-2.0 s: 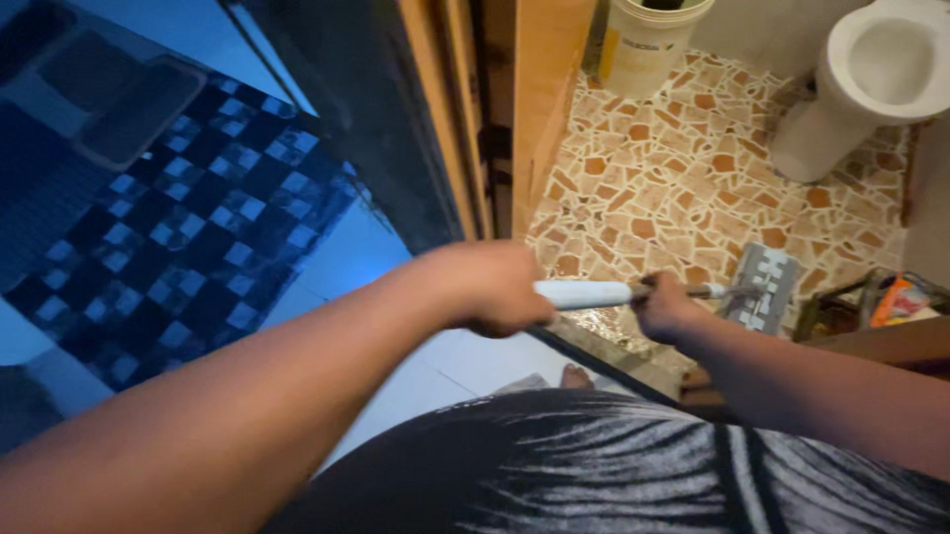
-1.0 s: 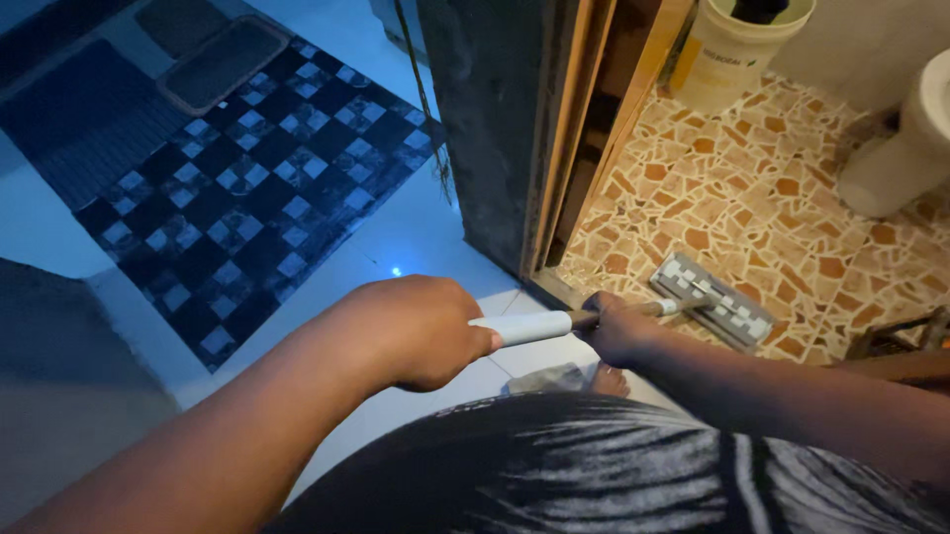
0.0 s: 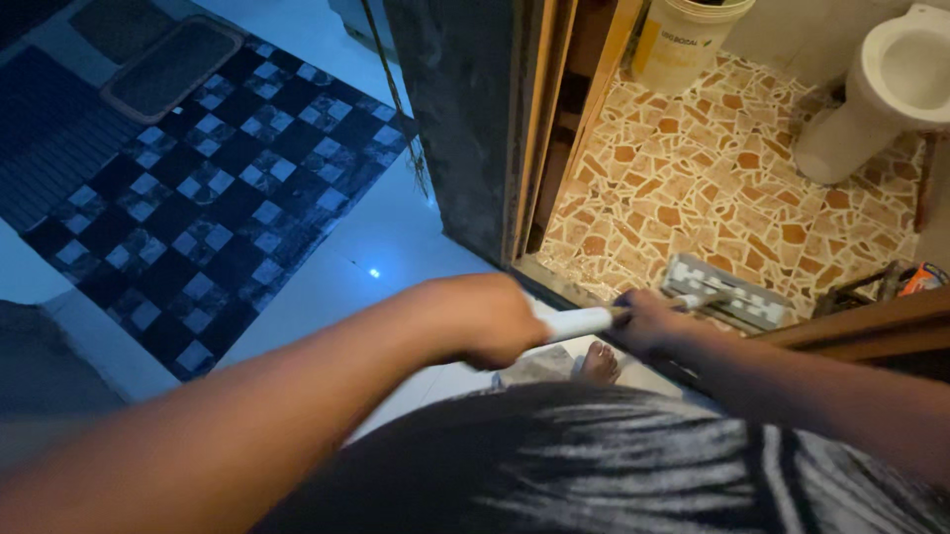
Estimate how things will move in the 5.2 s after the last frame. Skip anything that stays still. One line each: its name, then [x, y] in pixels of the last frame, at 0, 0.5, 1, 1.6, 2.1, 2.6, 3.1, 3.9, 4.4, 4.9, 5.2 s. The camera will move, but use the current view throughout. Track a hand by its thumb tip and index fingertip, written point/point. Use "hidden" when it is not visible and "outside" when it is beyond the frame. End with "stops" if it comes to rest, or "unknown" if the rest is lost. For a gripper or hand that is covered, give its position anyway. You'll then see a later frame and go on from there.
flat mop with white grip and gray head: [622, 314] [540, 286] [522, 229] [664, 225] [684, 193] [754, 150] [841, 139] [793, 154] [730, 152] [576, 218] [514, 258]
left hand: [537, 343]/[517, 342] [412, 331]/[387, 326] [369, 252]/[372, 255] [576, 192]/[571, 194] [608, 143]/[604, 147] [713, 105]/[686, 100] [829, 68]/[810, 76] [754, 114]/[735, 120] [689, 139]/[680, 164] [492, 204]/[451, 248] [382, 247]/[364, 285]
right hand: [604, 332]/[613, 319] [545, 293]/[539, 269] [505, 245]/[518, 220] [634, 254]/[656, 244] [653, 231]/[673, 217] [719, 181]/[742, 177] [818, 158]/[801, 176] [759, 193]/[765, 180] [706, 185]/[713, 174] [561, 253]/[575, 234] [509, 289]/[529, 272]

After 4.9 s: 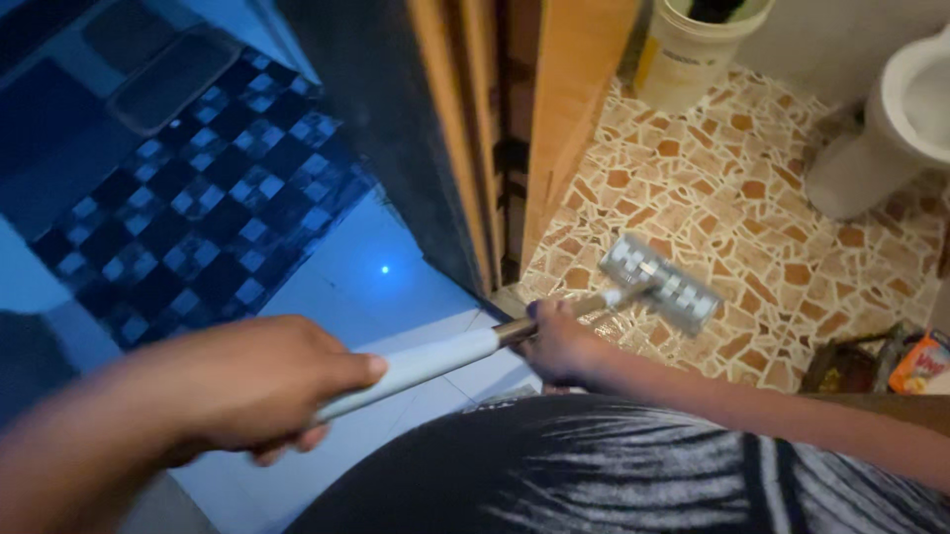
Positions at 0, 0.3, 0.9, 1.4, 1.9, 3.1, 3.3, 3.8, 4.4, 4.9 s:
flat mop with white grip and gray head: [517, 331] [433, 394] [653, 337] [621, 328] [529, 283] [678, 244] [708, 220] [719, 248] [488, 310] [423, 384]
left hand: [383, 367]/[324, 435] [225, 458]/[223, 480] [553, 370]/[523, 358] [515, 354]/[496, 341] [422, 375]/[420, 374] [626, 257]/[606, 248] [669, 233]/[651, 213] [665, 260]/[644, 242] [344, 375]/[343, 352] [248, 442]/[211, 483]
right hand: [516, 342]/[536, 315] [444, 405]/[474, 375] [645, 344]/[659, 316] [611, 331]/[642, 308] [529, 284]/[539, 258] [648, 260]/[671, 239] [670, 240]/[693, 220] [690, 270]/[712, 251] [495, 306]/[511, 287] [450, 374]/[470, 350]

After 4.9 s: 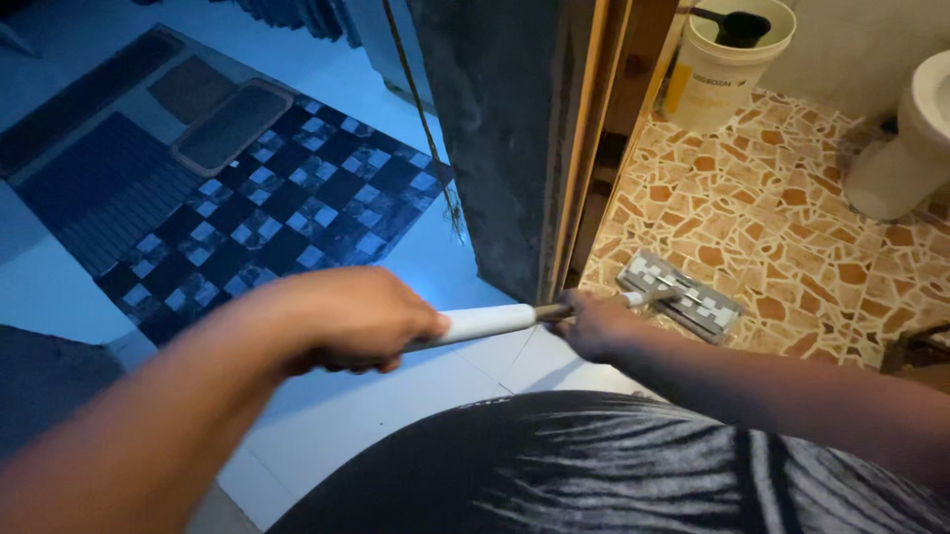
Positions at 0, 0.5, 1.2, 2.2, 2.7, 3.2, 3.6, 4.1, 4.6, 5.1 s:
flat mop with white grip and gray head: [551, 313] [598, 330] [580, 362] [622, 275] [639, 169] [777, 222] [757, 206] [826, 188] [899, 171] [844, 169]
left hand: [444, 326]/[409, 363] [501, 348]/[456, 382] [478, 380]/[438, 412] [524, 309]/[517, 312] [601, 126]/[593, 126] [728, 171]/[711, 175] [710, 138]/[706, 137] [781, 139]/[773, 144] [856, 150]/[855, 149] [827, 128]/[796, 140]
right hand: [554, 325]/[567, 308] [592, 341]/[604, 316] [586, 376]/[596, 350] [599, 300]/[618, 264] [614, 209]/[625, 191] [743, 260]/[765, 249] [723, 248]/[744, 240] [785, 230]/[809, 216] [862, 213]/[873, 196] [807, 215]/[811, 195]

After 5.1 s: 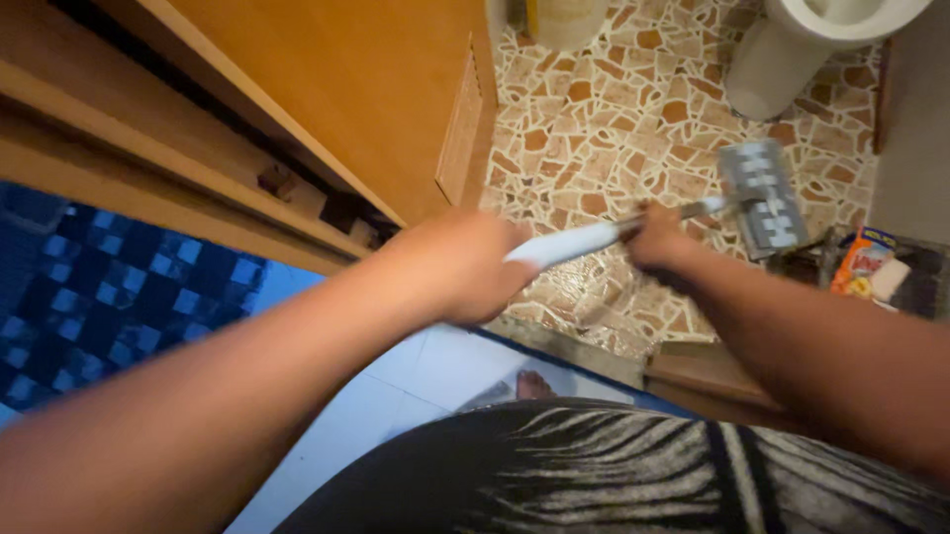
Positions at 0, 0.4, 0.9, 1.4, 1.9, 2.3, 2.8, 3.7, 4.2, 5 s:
flat mop with white grip and gray head: [631, 225] [623, 181] [552, 277] [535, 336] [540, 290] [519, 201] [566, 261] [648, 96] [725, 81] [712, 162]
left hand: [538, 271]/[521, 266] [566, 260]/[548, 273] [502, 381]/[504, 426] [443, 437]/[446, 454] [397, 392]/[401, 408] [404, 367]/[416, 380] [429, 367]/[432, 381] [446, 290]/[452, 304] [457, 265]/[463, 281] [461, 303]/[466, 319]
right hand: [628, 239]/[634, 209] [624, 190]/[629, 167] [529, 290]/[518, 304] [514, 365]/[531, 379] [555, 360]/[566, 341] [540, 224]/[543, 249] [618, 313]/[607, 326] [668, 127]/[661, 134] [744, 130]/[733, 137] [696, 211]/[699, 209]

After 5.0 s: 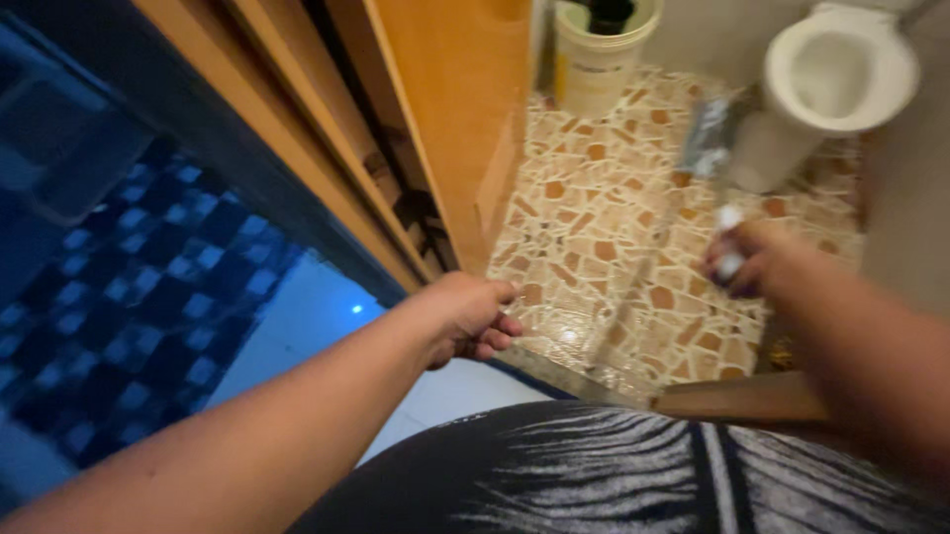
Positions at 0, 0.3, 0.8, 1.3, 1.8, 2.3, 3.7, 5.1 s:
flat mop with white grip and gray head: [723, 200] [632, 289] [634, 259] [591, 311] [586, 350] [635, 267] [521, 314] [695, 255]
left hand: [516, 291]/[517, 308] [508, 309]/[511, 322] [492, 324]/[493, 338] [460, 349]/[463, 362] [450, 360]/[453, 374] [505, 300]/[504, 313] [466, 363]/[458, 413] [600, 280]/[595, 274]
right hand: [710, 242]/[713, 240] [633, 384]/[643, 366] [667, 331]/[666, 309] [624, 417]/[626, 416] [612, 448]/[604, 459] [639, 331]/[636, 344] [473, 372]/[466, 383] [642, 270]/[660, 236]

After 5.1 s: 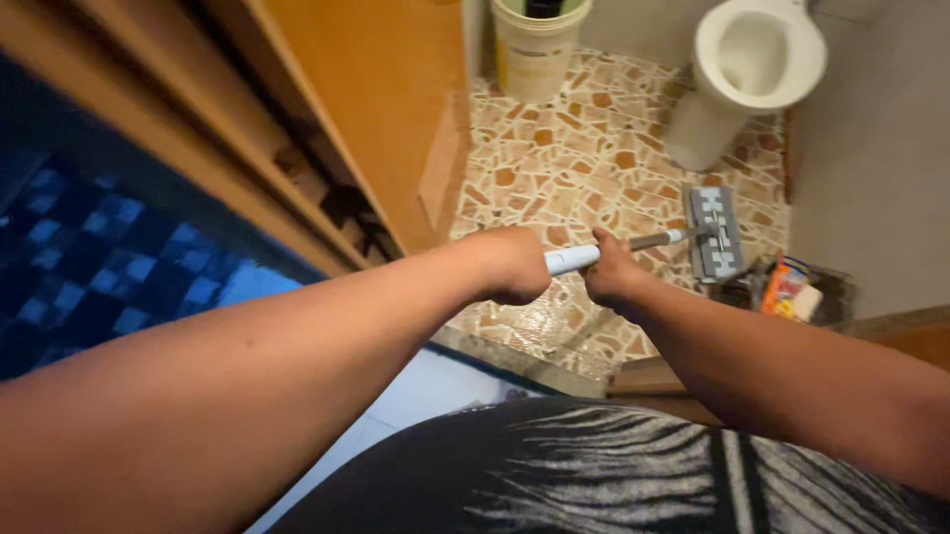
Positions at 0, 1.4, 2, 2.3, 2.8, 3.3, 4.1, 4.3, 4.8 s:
flat mop with white grip and gray head: [623, 248] outside outside [467, 465] [336, 466] [312, 381] [642, 231] [629, 224] [466, 309]
left hand: [527, 285]/[524, 278] outside outside outside outside outside [565, 279]/[580, 258] [548, 266]/[552, 254] [356, 403]/[350, 403]
right hand: [577, 263]/[593, 226] [361, 511]/[375, 453] [385, 505]/[408, 447] [475, 425]/[505, 380] [358, 434]/[389, 369] [347, 362]/[366, 314] [618, 247]/[660, 218] [601, 236]/[645, 208] [475, 316]/[489, 277]

